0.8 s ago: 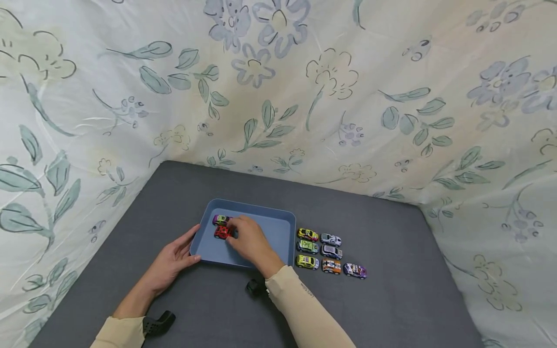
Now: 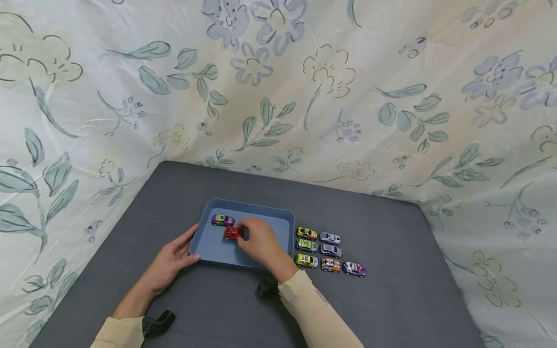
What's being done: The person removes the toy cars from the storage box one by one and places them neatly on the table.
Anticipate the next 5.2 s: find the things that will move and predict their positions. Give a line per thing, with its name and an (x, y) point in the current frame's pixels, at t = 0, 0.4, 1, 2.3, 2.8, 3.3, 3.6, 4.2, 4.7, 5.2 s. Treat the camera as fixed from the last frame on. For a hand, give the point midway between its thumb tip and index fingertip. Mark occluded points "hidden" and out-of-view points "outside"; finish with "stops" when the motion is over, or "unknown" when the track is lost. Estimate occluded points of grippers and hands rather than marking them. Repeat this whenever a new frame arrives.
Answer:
red toy car: (233, 233) (249, 233) (274, 234) (331, 247) (344, 247) (350, 252) stops
right hand: (238, 235) (253, 235) (279, 236) (340, 247) (353, 250) (359, 254) (360, 256) (360, 257) (361, 251) (341, 234)

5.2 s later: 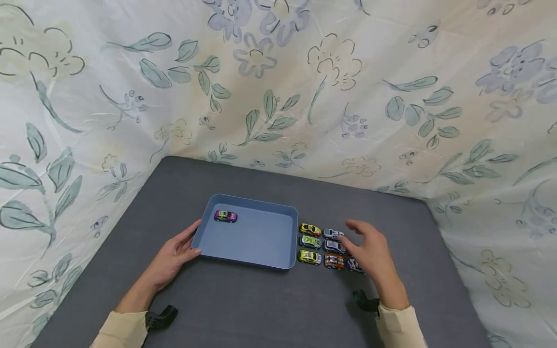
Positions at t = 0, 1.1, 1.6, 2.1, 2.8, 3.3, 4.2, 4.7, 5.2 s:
right hand: (346, 232) (273, 227) (257, 223) (250, 221) (239, 220) (235, 217) stops

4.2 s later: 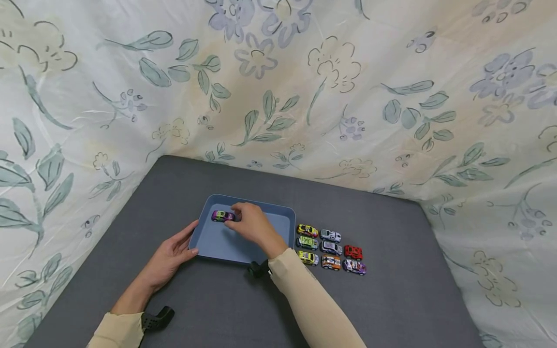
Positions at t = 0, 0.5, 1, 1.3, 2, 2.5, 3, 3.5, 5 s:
purple and green toy car: (223, 216) (222, 216) (224, 219) (224, 219) (242, 218) (260, 217) (280, 221) (308, 222) (351, 233)
right hand: (229, 216) (228, 217) (230, 220) (231, 219) (250, 219) (268, 219) (289, 223) (318, 224) (360, 236)

